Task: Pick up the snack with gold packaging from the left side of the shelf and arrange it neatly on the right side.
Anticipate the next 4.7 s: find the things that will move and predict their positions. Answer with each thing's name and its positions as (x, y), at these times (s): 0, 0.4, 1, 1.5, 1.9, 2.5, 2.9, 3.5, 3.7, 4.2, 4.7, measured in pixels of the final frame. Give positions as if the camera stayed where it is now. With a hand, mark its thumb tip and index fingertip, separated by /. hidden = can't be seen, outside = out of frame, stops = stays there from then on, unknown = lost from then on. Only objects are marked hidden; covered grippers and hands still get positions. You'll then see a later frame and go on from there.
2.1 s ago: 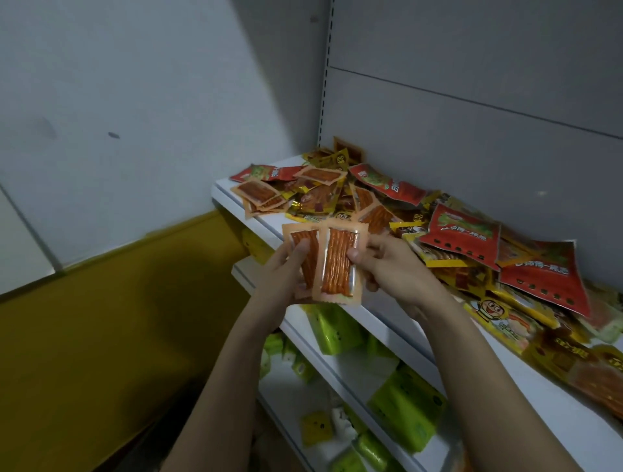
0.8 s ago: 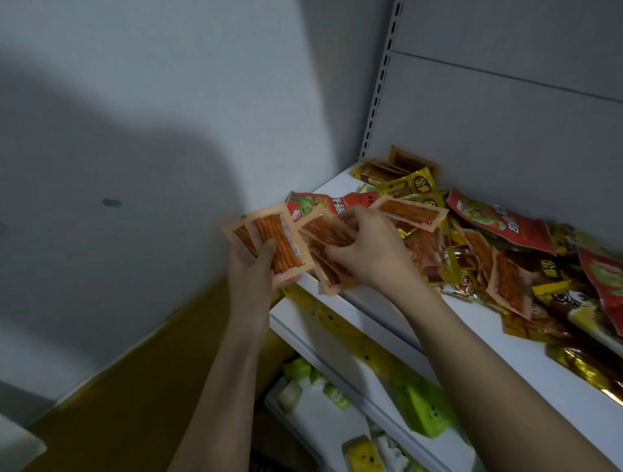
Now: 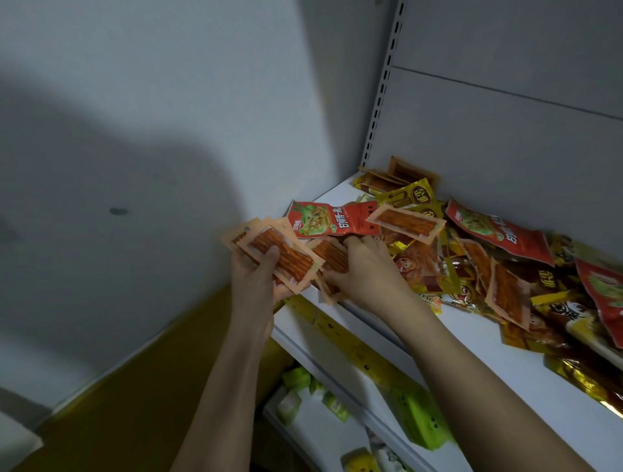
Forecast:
small orange snack sachet: (237, 241) (237, 245) (378, 231) outside hidden hidden hidden hidden hidden hidden hidden
small orange snack sachet: (259, 239) (259, 243) (399, 241) outside hidden hidden hidden hidden hidden hidden hidden
small orange snack sachet: (283, 255) (284, 259) (416, 256) outside hidden hidden hidden hidden hidden hidden hidden
small orange snack sachet: (332, 256) (339, 251) (453, 262) outside hidden hidden hidden hidden hidden hidden hidden
left hand: (279, 248)/(266, 235) (281, 253)/(269, 237) (419, 249)/(399, 217) outside unknown
right hand: (323, 269)/(343, 247) (332, 263)/(348, 255) (454, 260)/(459, 254) outside unknown

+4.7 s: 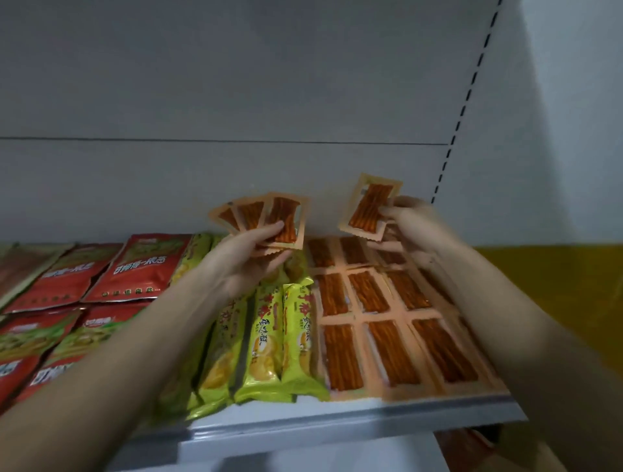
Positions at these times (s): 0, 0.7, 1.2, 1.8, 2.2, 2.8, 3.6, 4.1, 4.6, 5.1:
small orange snack sachet: (225, 217) (215, 254) (230, 242) (268, 227) (267, 233) (306, 228) (335, 229) (399, 226) (422, 235) (419, 241)
small orange snack sachet: (251, 215) (244, 244) (258, 236) (306, 228) (304, 233) (344, 233) (388, 249) (390, 247) stops
small orange snack sachet: (284, 220) (270, 240) (285, 235) (370, 230) (357, 248) (357, 247) (356, 245) (356, 245) (356, 245) hidden
small orange snack sachet: (370, 207) (325, 237) (322, 252) stops
left hand: (285, 229)/(286, 226) (272, 242)/(274, 246) (290, 241)/(289, 242) (313, 236)/(312, 230) (310, 240)/(304, 242) (348, 238)/(340, 235) (343, 237)/(334, 235) (391, 233)/(388, 229) (397, 257)/(397, 245) (379, 246)/(380, 241)
right hand: (380, 211)/(375, 205) (331, 232)/(338, 224) (325, 228)/(335, 230) (390, 221)/(384, 213) (369, 235)/(372, 230) (342, 225)/(349, 217) (388, 243)/(397, 233) (397, 221)/(401, 209) (423, 231)/(426, 217) (395, 229)/(394, 230)

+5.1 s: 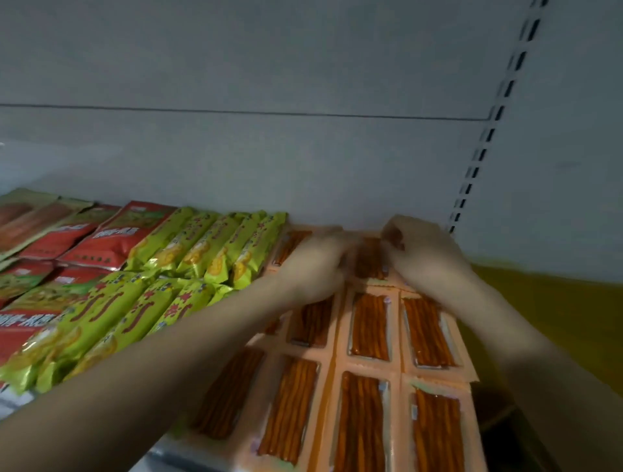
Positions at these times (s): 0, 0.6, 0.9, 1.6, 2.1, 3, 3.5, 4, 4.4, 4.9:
left hand: (349, 258)/(363, 250) outside outside outside outside outside outside outside outside outside
right hand: (381, 238)/(383, 240) outside outside outside outside outside outside outside outside outside

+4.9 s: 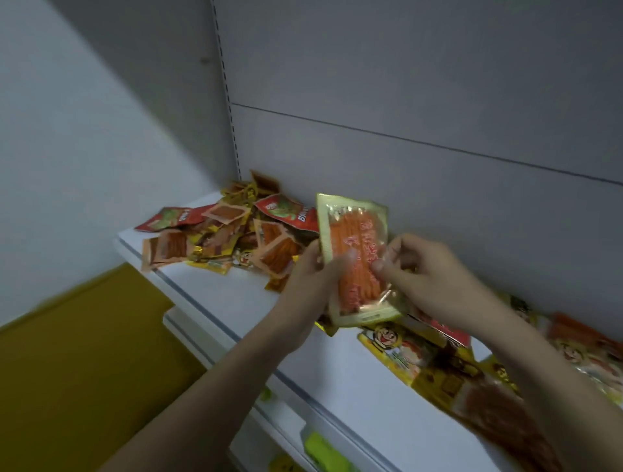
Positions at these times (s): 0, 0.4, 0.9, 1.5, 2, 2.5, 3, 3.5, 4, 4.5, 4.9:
pale green spicy strip pack: (356, 260) (239, 206) (234, 194) (201, 196) (175, 182) (179, 207) (179, 207) (182, 204) (232, 194) (279, 183) (396, 249)
pale green spicy strip pack: hidden hidden hidden hidden hidden hidden (263, 208) (299, 164) (253, 156) (308, 197) (449, 300)
gold snack pouch: hidden hidden hidden hidden (258, 218) (281, 196) (319, 220) stops
red snack packet: (360, 252) (361, 246) (428, 316) (430, 285) stops
red snack packet: (289, 211) (289, 211) (289, 211) (289, 211) (328, 219) (342, 222) stops
left hand: (354, 248)/(356, 243) (234, 205)/(238, 197) (230, 194)/(231, 187) (197, 194)/(200, 189) (170, 183)/(174, 176) (171, 205)/(176, 201) (172, 203)/(178, 199) (176, 201)/(183, 196) (219, 173)/(235, 174) (304, 199)/(306, 186) (442, 299)/(438, 267)
right hand: (374, 260)/(388, 271) (307, 267)/(311, 252) (369, 265)/(370, 256) (251, 243)/(258, 212) (280, 219)/(287, 210) (287, 182)/(290, 182) (258, 214)/(265, 215) (322, 143)/(321, 131) (281, 174)/(288, 162) (315, 199)/(342, 190) (453, 325)/(476, 286)

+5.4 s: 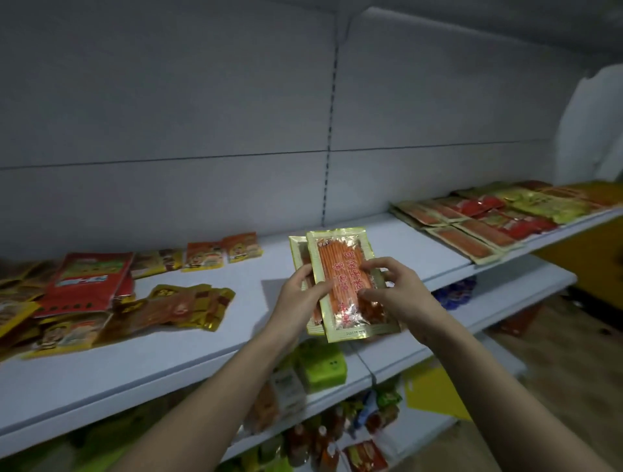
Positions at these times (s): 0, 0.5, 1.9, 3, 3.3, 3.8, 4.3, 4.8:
pale green spicy strip pack: (302, 268) (400, 244) (478, 237) hidden hidden hidden hidden hidden
pale green spicy strip pack: (349, 283) (440, 248) (504, 227) hidden hidden hidden hidden hidden
gold snack pouch: (156, 313) (156, 313) (156, 313) (156, 313) (156, 313) (158, 318) (150, 333) (157, 320)
gold snack pouch: (206, 307) (206, 307) (206, 307) (206, 307) (206, 307) (206, 316) (199, 310) (187, 270)
left hand: (331, 281)/(332, 265) (414, 257)/(423, 238) (503, 255)/(479, 233) (216, 347)/(204, 360) (165, 319)/(178, 338) (137, 319)/(119, 321) (120, 322)/(65, 307) (129, 312)/(143, 297)
right hand: (361, 294)/(360, 269) (444, 251)/(443, 242) (493, 235)/(477, 225) (256, 306)/(263, 315) (196, 281)/(192, 283) (183, 280)/(181, 281) (202, 285)/(194, 282) (207, 257)/(197, 250)

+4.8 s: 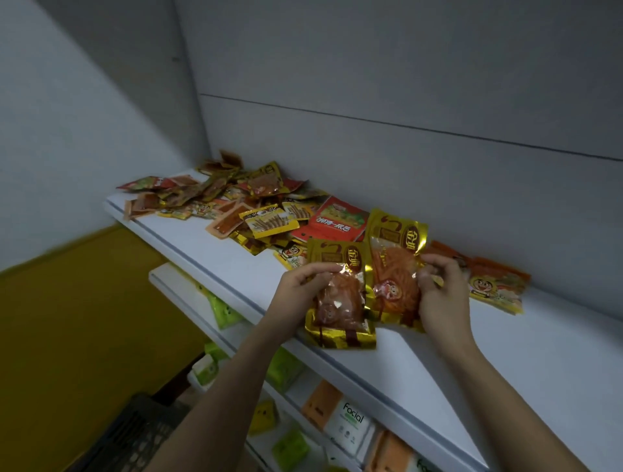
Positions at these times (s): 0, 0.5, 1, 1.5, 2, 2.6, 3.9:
gold snack pouch: (341, 296) (254, 234) (142, 183) (161, 169) (226, 157) (475, 317) outside
gold snack pouch: (395, 271) (216, 228) (105, 175) (128, 160) (194, 135) (455, 294) outside
gold snack pouch: hidden hidden (211, 193) (222, 172) (275, 147) (571, 346) outside
left hand: (327, 273)/(342, 269) (247, 226)/(246, 215) (135, 174)/(130, 164) (155, 160)/(147, 141) (226, 141)/(235, 141) (519, 319)/(520, 307) outside
right hand: (428, 270)/(421, 256) (278, 224)/(275, 213) (212, 176)/(217, 180) (226, 167)/(225, 170) (287, 154)/(287, 144) (596, 379)/outside outside

